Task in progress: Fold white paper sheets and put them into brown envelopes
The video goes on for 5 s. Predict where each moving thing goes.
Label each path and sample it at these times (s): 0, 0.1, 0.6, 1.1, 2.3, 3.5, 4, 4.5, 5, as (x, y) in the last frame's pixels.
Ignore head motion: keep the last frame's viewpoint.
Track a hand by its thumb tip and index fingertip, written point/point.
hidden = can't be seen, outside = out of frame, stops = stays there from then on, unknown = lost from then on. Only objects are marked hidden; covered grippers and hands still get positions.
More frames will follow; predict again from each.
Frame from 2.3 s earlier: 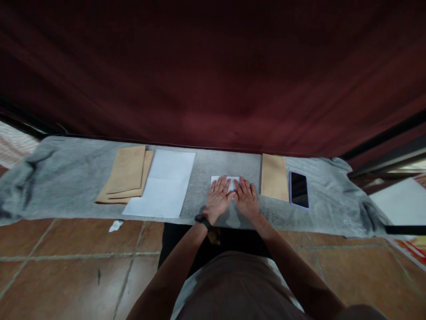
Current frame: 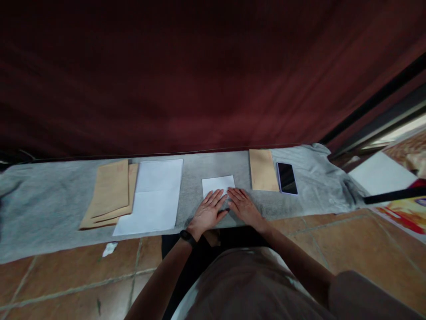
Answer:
left hand: (226, 212)/(227, 197) (225, 212)/(226, 198) (225, 211)/(226, 198) (219, 210)/(216, 195) (216, 193)/(210, 181) (220, 195)/(208, 182) (222, 197)/(217, 185) (237, 196)/(237, 188) (237, 191)/(235, 180)
right hand: (230, 204)/(226, 193) (230, 200)/(226, 189) (227, 192)/(226, 181) (232, 209)/(231, 195) (232, 209)/(230, 195) (229, 206)/(227, 195) (233, 208)/(231, 196) stops

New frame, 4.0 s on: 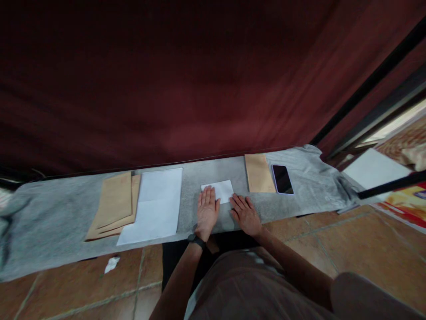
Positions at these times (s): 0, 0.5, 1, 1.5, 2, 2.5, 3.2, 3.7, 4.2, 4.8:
left hand: (221, 201)/(215, 190) (235, 200)/(234, 191) (235, 194)/(232, 184) (226, 210)/(223, 197) (227, 205)/(226, 196) (213, 187)/(215, 189) (207, 205)/(206, 198) (206, 205)/(206, 199) (225, 201)/(219, 190) (215, 207)/(210, 195)
right hand: (232, 211)/(229, 200) (235, 212)/(231, 202) (235, 212)/(230, 203) (237, 209)/(233, 199) (235, 203)/(229, 197) (239, 195)/(240, 187) (233, 195)/(229, 183) (226, 214)/(221, 203) (227, 216)/(223, 205) (224, 208)/(220, 200)

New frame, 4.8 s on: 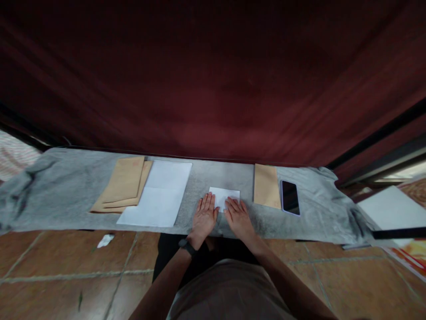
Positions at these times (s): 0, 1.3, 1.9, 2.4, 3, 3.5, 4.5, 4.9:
left hand: (216, 209)/(214, 196) (221, 208)/(214, 195) (219, 211)/(212, 197) (220, 228)/(219, 210) (220, 229)/(218, 212) (221, 205)/(217, 192) stops
right hand: (225, 212)/(223, 203) (230, 209)/(231, 197) (230, 225)/(231, 210) (233, 228)/(232, 213) (228, 224)/(227, 209) (229, 225)/(228, 211) (230, 207)/(232, 195) (231, 212)/(234, 199)

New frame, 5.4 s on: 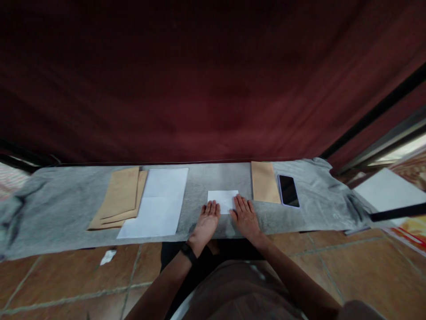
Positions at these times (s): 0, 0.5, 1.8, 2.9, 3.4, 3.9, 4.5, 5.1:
small folded white paper: (223, 202) (223, 199) (223, 203) (223, 203) (223, 203) (223, 203) (219, 191) (224, 202)
left hand: (213, 216)/(221, 207) (213, 209)/(217, 208) (208, 206)/(207, 199) (221, 214)/(216, 201) (223, 211)/(218, 198) (219, 213)/(213, 200) (206, 210)/(200, 199) (222, 212)/(220, 200)
right hand: (232, 212)/(234, 199) (236, 212)/(233, 202) (227, 214)/(225, 202) (233, 223)/(231, 210) (234, 223)/(231, 211) (234, 208)/(231, 201) (232, 188)/(227, 187) (234, 214)/(228, 210)

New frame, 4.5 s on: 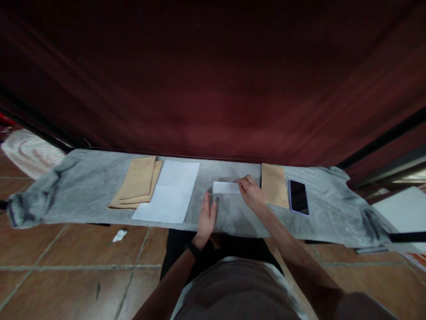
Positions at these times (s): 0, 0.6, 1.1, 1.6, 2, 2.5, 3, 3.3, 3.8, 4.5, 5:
small folded white paper: (228, 188) (232, 199) stops
left hand: (214, 205)/(209, 193) (229, 209)/(227, 197) (229, 208)/(229, 195) (232, 210)/(233, 196) (232, 210)/(233, 197) (232, 210)/(233, 197) (227, 206)/(224, 192) (223, 205)/(220, 192) (229, 211)/(228, 197) (231, 220)/(230, 203) (230, 223)/(230, 208)
right hand: (241, 186)/(235, 185) (240, 212)/(234, 207) (232, 204)/(230, 195) (236, 207)/(237, 195) (241, 209)/(242, 197) (235, 218)/(235, 205) (236, 219)/(236, 205) (237, 217)/(236, 205) (232, 205)/(230, 194) (238, 204)/(241, 192) (233, 222)/(233, 208)

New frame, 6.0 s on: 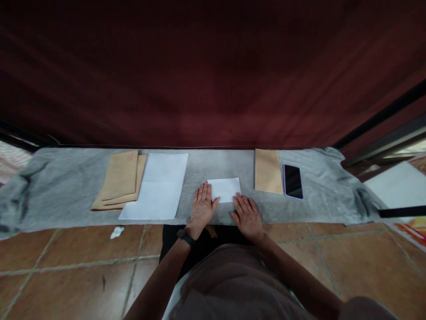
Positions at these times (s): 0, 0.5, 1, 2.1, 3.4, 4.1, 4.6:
left hand: (217, 200)/(211, 186) (212, 207)/(223, 197) (212, 195)/(215, 194) (210, 193)/(213, 185) (232, 215)/(227, 196) (226, 212)/(220, 195) (221, 212)/(216, 196)
right hand: (233, 213)/(233, 199) (236, 208)/(233, 198) (243, 194)/(239, 192) (229, 201)/(228, 190) (239, 206)/(242, 192) (231, 205)/(229, 193) (224, 202)/(222, 191)

